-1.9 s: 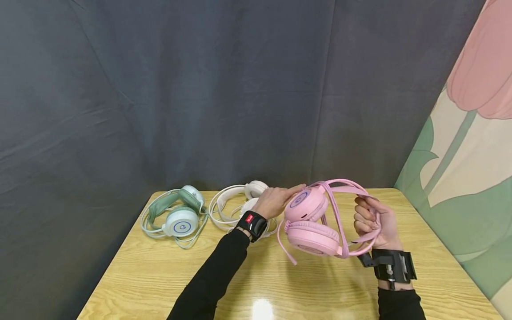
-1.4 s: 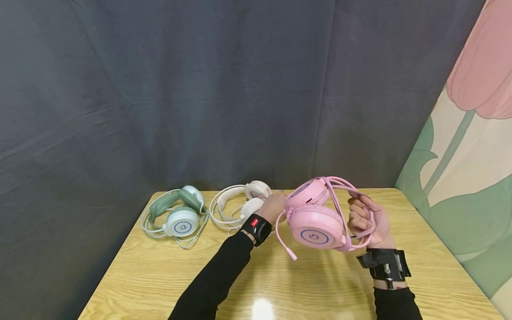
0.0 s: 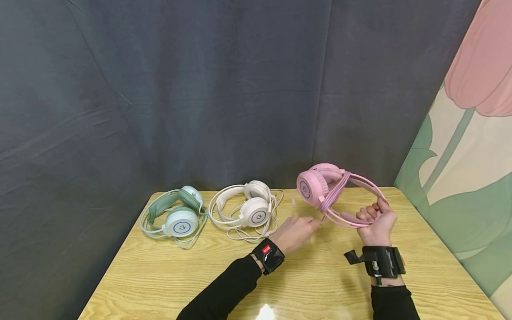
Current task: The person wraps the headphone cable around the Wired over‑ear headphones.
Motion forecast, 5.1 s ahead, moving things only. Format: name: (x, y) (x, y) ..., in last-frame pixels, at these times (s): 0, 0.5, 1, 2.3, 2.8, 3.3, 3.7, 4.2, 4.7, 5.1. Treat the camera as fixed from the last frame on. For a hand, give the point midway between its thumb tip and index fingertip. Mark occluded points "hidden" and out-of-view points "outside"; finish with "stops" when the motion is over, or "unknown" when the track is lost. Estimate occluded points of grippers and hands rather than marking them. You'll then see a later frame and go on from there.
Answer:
pink wired headphones: (334, 194) (334, 194) (332, 200) (345, 210) (351, 209) (363, 208) stops
left hand: (324, 226) (326, 216) (330, 211) (355, 223) (367, 224) (374, 223) (371, 229) (328, 233) (271, 220) (246, 216)
right hand: (384, 204) (381, 202) (377, 203) (378, 221) (392, 213) unknown

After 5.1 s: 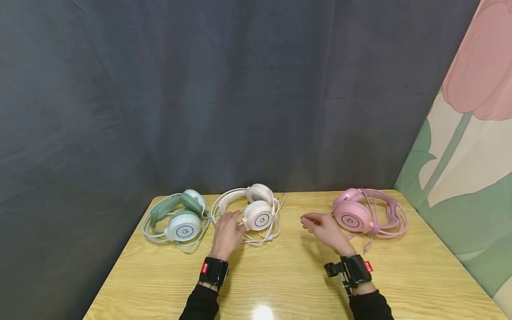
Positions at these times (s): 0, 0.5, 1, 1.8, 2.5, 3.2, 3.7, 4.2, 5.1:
white wired headphones: (245, 209) (245, 211) (253, 211) (265, 203) (263, 208) (254, 204) (257, 201) (250, 199) (241, 199)
left hand: (250, 219) (255, 233) (268, 227) (247, 203) (243, 213) (230, 219) (234, 220) (227, 220) (217, 215)
right hand: (307, 219) (285, 223) (282, 214) (295, 204) (294, 206) (293, 203) (287, 209) (270, 218) (274, 226)

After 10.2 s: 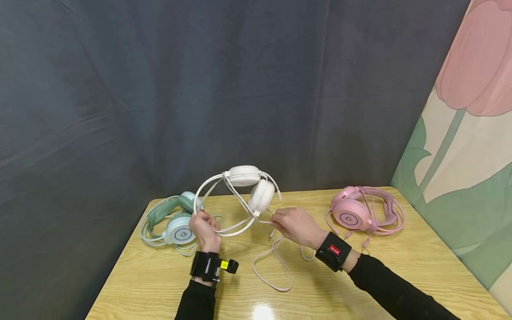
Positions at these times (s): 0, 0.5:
right hand: (277, 226) (272, 214)

